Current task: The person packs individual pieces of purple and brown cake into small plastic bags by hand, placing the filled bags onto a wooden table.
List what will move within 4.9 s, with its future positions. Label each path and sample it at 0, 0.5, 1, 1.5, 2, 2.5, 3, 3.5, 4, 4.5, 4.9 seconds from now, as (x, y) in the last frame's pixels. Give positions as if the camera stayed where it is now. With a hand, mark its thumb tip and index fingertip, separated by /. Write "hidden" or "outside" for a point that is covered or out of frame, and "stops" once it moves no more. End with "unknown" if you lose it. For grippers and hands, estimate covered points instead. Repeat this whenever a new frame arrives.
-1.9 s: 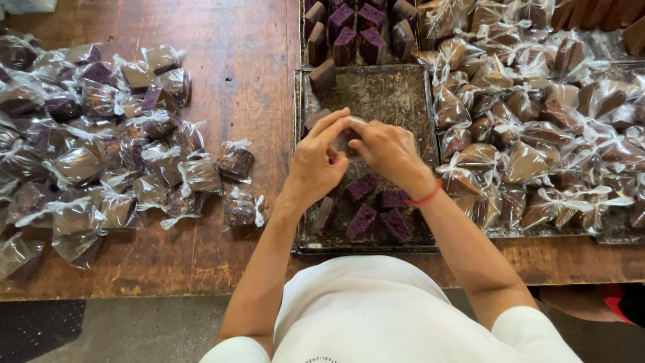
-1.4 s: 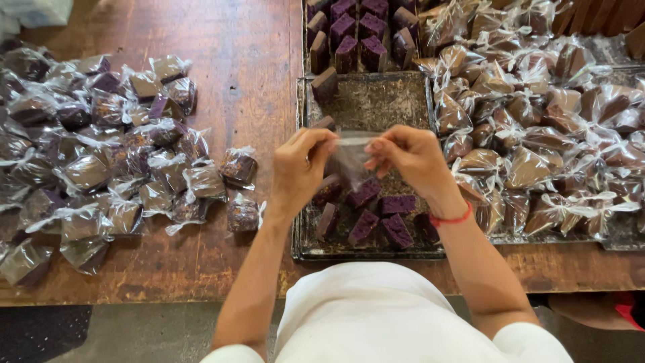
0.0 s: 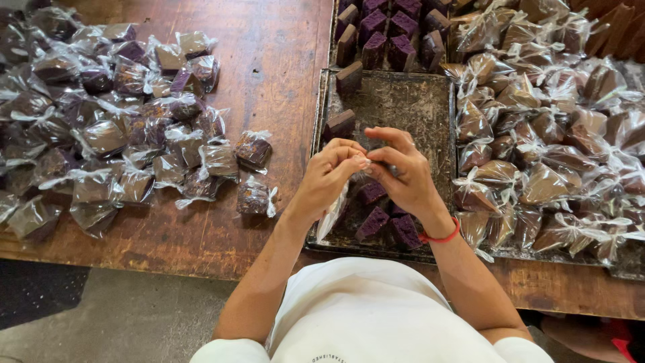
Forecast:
cake piece in a clear plastic bag: (358, 175) (348, 186) (350, 180) (258, 120) (239, 85) stops
purple cake piece with brown crust: (349, 79) (349, 79) (349, 79) (349, 79) (349, 79) (349, 79) (349, 79) (350, 71) (364, 118) (379, 167) (374, 159)
bunch of small plastic bags: (332, 214) (318, 233) (315, 229) (318, 193) (364, 189) (337, 196) (355, 204) (294, 177) (340, 180) (342, 191) (344, 200)
small clear plastic bag: hidden hidden hidden hidden (375, 138) (392, 161) (376, 127) (311, 126) (332, 116) (367, 152) (374, 131)
left hand: (361, 157)/(367, 161) (344, 169)/(347, 170) (332, 167)/(335, 168) (314, 141)/(318, 128) (358, 153)/(364, 150) (334, 136)/(344, 126) (359, 152)/(361, 154) (287, 144)/(295, 131) (346, 139)/(341, 107) (352, 173)/(363, 144) (360, 174)/(360, 138)
right hand: (366, 166)/(369, 157) (357, 174)/(357, 168) (357, 161)/(362, 159) (345, 178)/(338, 149) (379, 148)/(376, 142) (405, 133)/(402, 135) (372, 161)/(375, 157) (362, 79)/(340, 50) (378, 127)/(383, 98) (375, 167)/(382, 147) (375, 177)/(382, 153)

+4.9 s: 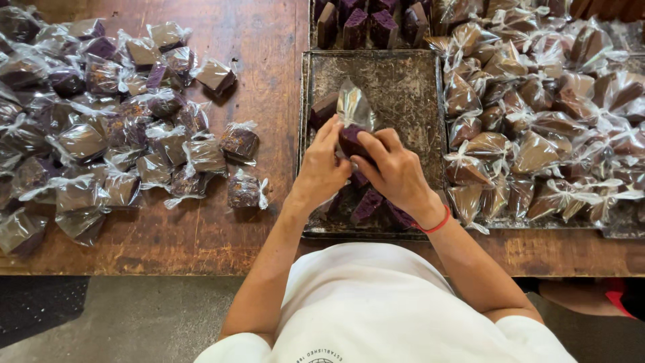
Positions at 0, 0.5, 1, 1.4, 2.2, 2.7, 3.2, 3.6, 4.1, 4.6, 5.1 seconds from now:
purple cake piece with brown crust: (354, 141) (355, 156) (344, 181) (365, 176) (358, 179) (347, 186) (349, 173) (245, 117) (207, 83) stops
bunch of small plastic bags: (328, 186) (331, 197) (284, 204) (301, 193) (312, 205) (288, 162) (321, 206) (258, 176) (349, 161) (364, 194) (321, 186)
small clear plastic bag: (353, 113) (354, 147) (343, 179) (366, 170) (357, 175) (347, 184) (350, 171) (245, 115) (207, 83) stops
small clear plastic bag: hidden hidden hidden hidden hidden hidden hidden hidden hidden (355, 145) (388, 135)
left hand: (343, 159)/(339, 121) (348, 159)/(358, 114) (302, 163)/(326, 152) (351, 156)/(350, 154) (349, 151)/(359, 155) (349, 149)/(350, 143) (342, 154)/(340, 154) (245, 115)/(242, 117) (348, 140)/(337, 112) (363, 157)/(370, 160) (311, 140)/(317, 129)
right hand: (358, 160)/(362, 134) (356, 156)/(359, 135) (369, 164)/(374, 162) (388, 130)/(387, 135) (355, 150)/(357, 145) (357, 141)/(352, 141) (357, 159)/(356, 157) (343, 159)/(335, 146) (361, 153)/(373, 121) (379, 140)/(364, 142) (395, 133)/(403, 124)

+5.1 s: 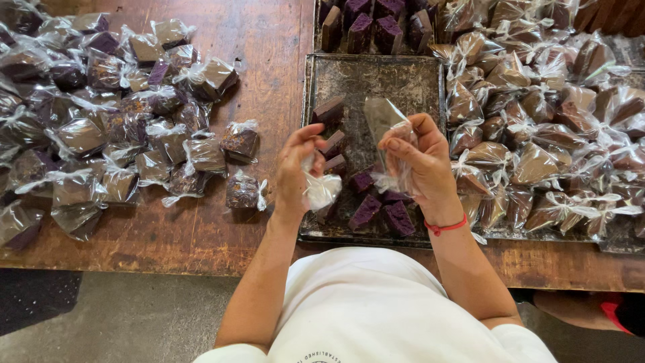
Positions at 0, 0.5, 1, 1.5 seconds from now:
bunch of small plastic bags: (321, 190) (339, 208) (288, 210) (283, 216)
small clear plastic bag: (389, 141) (368, 143) (287, 139) (290, 144)
left hand: (312, 143)/(318, 132) (344, 159)/(344, 159) (285, 171)/(273, 147) (290, 175)/(273, 146)
right hand: (396, 140)/(405, 131) (360, 160)/(370, 149) (313, 150)/(319, 140) (322, 168)/(323, 158)

